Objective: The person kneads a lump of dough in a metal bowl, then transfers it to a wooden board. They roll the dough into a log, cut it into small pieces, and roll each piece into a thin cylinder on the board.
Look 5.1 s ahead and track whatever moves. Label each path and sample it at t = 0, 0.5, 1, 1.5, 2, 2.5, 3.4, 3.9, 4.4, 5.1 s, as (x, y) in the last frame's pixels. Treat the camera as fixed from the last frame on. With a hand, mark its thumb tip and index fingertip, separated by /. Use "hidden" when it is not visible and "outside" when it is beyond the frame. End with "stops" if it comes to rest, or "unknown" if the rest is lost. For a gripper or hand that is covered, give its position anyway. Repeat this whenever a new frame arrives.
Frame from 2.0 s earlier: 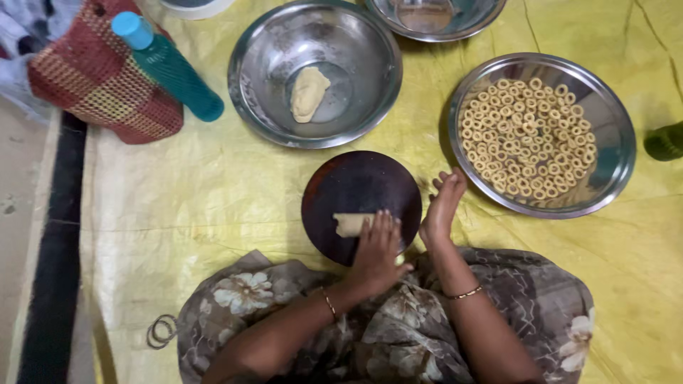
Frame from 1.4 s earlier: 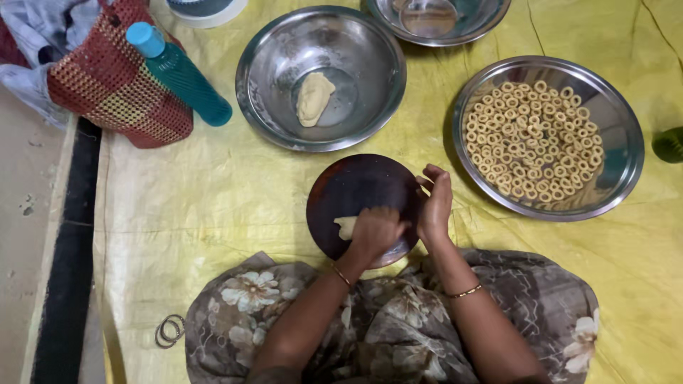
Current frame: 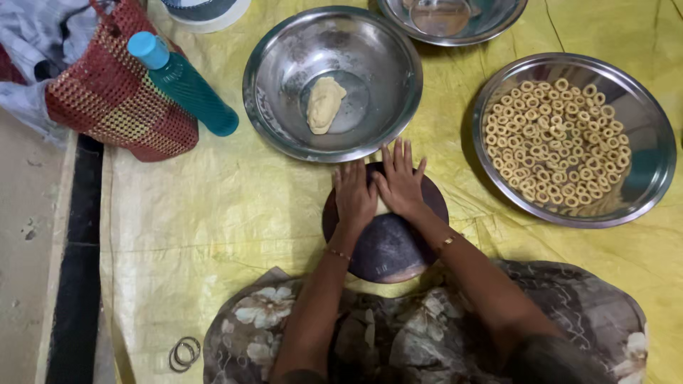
pale dough portion: (380, 205) (397, 236) (399, 235) (395, 212) (400, 245) (387, 210) (391, 216) (383, 221) (361, 286) (372, 234)
left hand: (374, 178)/(359, 156) (405, 269)/(390, 224) (337, 229)/(317, 220) (346, 240)/(332, 228) (354, 236)/(337, 216) (425, 218)/(395, 182) (420, 240)/(402, 200) (395, 207)/(395, 217) (390, 285)/(395, 276) (389, 240)/(386, 234)
right hand: (375, 176)/(386, 147) (394, 249)/(396, 211) (364, 252)/(367, 214) (352, 206)/(367, 166) (396, 261)/(400, 226) (461, 202)/(469, 186) (456, 196)/(467, 180) (418, 222)/(411, 195) (392, 268)/(381, 251) (388, 263)/(386, 260)

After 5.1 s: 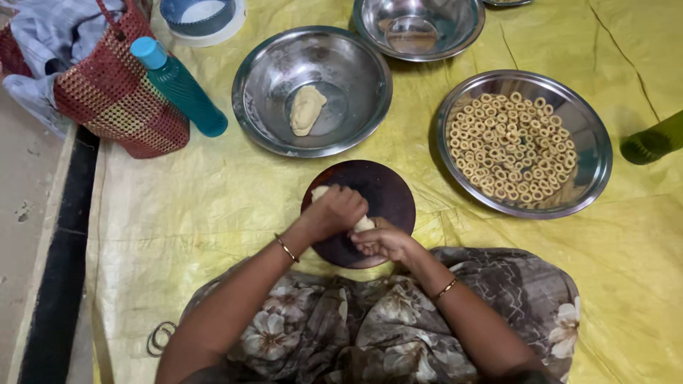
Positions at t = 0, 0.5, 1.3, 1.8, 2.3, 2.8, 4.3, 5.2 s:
pale dough portion: (341, 209) (319, 187) (341, 237) (357, 229) (309, 192) (334, 201) (373, 213) (320, 205)
left hand: (355, 213)/(352, 206) (324, 169)/(317, 157) (360, 246)/(360, 241) (353, 230)/(354, 222) (306, 164)/(314, 176) (349, 206)/(334, 173) (365, 198)/(370, 201) (297, 194)/(314, 195)
right hand: (356, 238)/(355, 236) (359, 235)/(375, 187) (357, 227)/(346, 208) (358, 245)/(365, 236) (367, 240)/(372, 206) (368, 213)/(373, 196) (381, 191)/(375, 203) (413, 177)/(416, 166)

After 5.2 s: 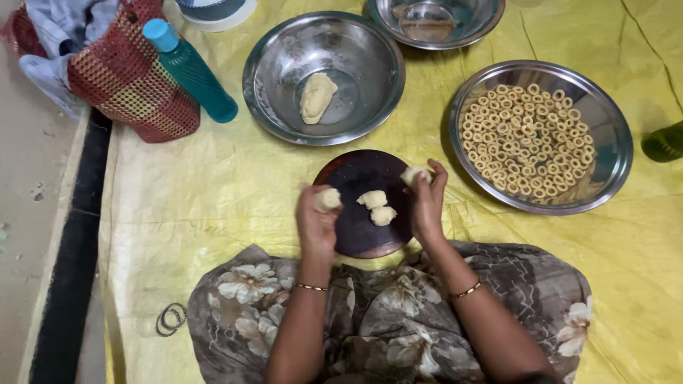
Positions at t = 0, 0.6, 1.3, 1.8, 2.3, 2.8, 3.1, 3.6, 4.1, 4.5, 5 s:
pale dough portion: (328, 199) (342, 200) (340, 114) stops
small dough piece: (415, 175) (339, 176) (346, 98) stops
small dough piece: (383, 215) (383, 215) (373, 213) hidden hidden hidden hidden hidden hidden (369, 217) (360, 231)
left hand: (304, 188)/(321, 189) (317, 180)/(336, 170) (346, 166)/(347, 160) (369, 203)/(370, 189) (370, 207)/(373, 192) (360, 201)/(365, 193) (363, 206)/(362, 187) (367, 204)/(368, 194) (350, 194)/(352, 192) (341, 209)/(333, 191) (338, 203)/(332, 191)
right hand: (422, 173)/(425, 163) (374, 201)/(375, 174) (373, 222)/(379, 203) (369, 218)/(370, 191) (366, 218)/(364, 195) (370, 212)/(373, 197) (366, 219)/(377, 181) (367, 213)/(366, 199) (387, 195)/(386, 188) (375, 226)/(374, 202) (368, 247)/(362, 212)

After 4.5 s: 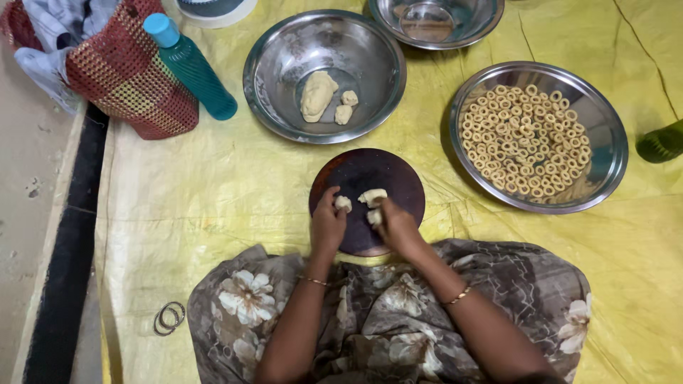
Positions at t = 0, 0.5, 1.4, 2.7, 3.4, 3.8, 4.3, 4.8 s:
small dough piece: (372, 196) (372, 196) (371, 179) (388, 186) (383, 192) (381, 201) (378, 197) (349, 179)
small dough piece: (375, 217) (366, 230) (374, 229) stops
left hand: (345, 208)/(338, 190) (343, 202)/(337, 190) (371, 182)/(367, 167) (386, 177)/(383, 178) (386, 196)/(385, 172) (376, 203)/(379, 190) (370, 198)/(372, 186) (315, 182)/(344, 172)
right hand: (379, 225)/(378, 201) (372, 247)/(366, 211) (403, 189)/(410, 171) (384, 201)/(391, 170) (380, 205)/(384, 176) (378, 215)/(377, 190) (378, 204)/(381, 188) (399, 186)/(405, 166)

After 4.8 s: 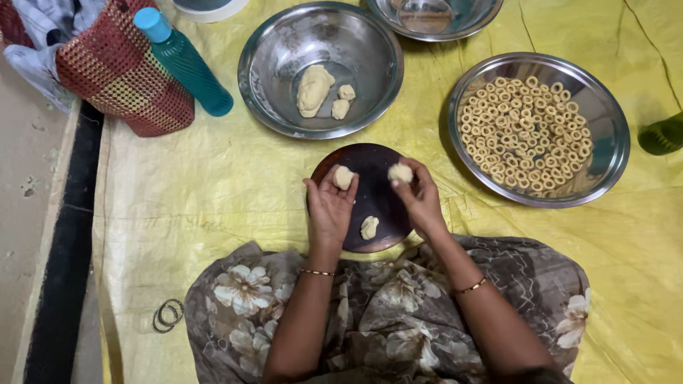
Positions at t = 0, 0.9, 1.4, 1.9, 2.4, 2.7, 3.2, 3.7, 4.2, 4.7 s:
small dough piece: (343, 177) (314, 144) (322, 115) stops
small dough piece: (369, 227) (369, 227) (369, 227) (369, 227) (366, 224) (392, 197) (381, 191) (399, 208) (401, 185) (384, 189)
small dough piece: hidden (343, 202) (343, 202) (343, 202) (348, 198) (330, 197) (349, 187) (333, 206) (338, 189) (342, 193)
small dough piece: (400, 173) (358, 122) (333, 92) stops
left hand: (309, 180)/(338, 169) (279, 130)/(295, 124) (340, 143)/(343, 141) (335, 181)/(339, 180) (353, 201)/(351, 186) (309, 183)/(332, 186) (339, 188)/(342, 180) (316, 179)/(335, 195) (325, 181)/(344, 181) (332, 185)/(339, 179)
right hand: (394, 183)/(399, 162) (392, 180)/(393, 176) (413, 167)/(402, 167) (378, 205)/(379, 202) (369, 228)/(364, 212) (408, 178)/(389, 187) (396, 182)/(389, 179) (414, 172)/(393, 185) (419, 169)/(396, 174) (405, 178)/(393, 177)

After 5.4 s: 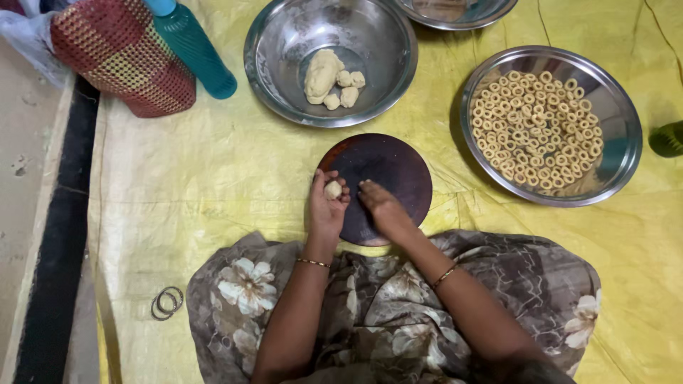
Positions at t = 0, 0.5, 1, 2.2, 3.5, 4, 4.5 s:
small dough piece: (381, 188) (372, 193) hidden (402, 209) (402, 205) (356, 164) (356, 184)
small dough piece: (333, 190) (333, 200) (379, 207) (357, 201) (357, 201) (357, 201) (365, 192)
left hand: (317, 170)/(333, 175) (317, 170)/(337, 181) (373, 186)/(376, 165) (370, 204)/(393, 179) (368, 194)/(403, 184) (356, 173)/(344, 149) (338, 172)/(349, 168)
right hand: (374, 205)/(361, 189) (371, 198)/(375, 179) (410, 170)/(409, 151) (421, 159)/(442, 137) (413, 160)/(445, 140) (376, 196)/(378, 177) (364, 198)/(371, 178)

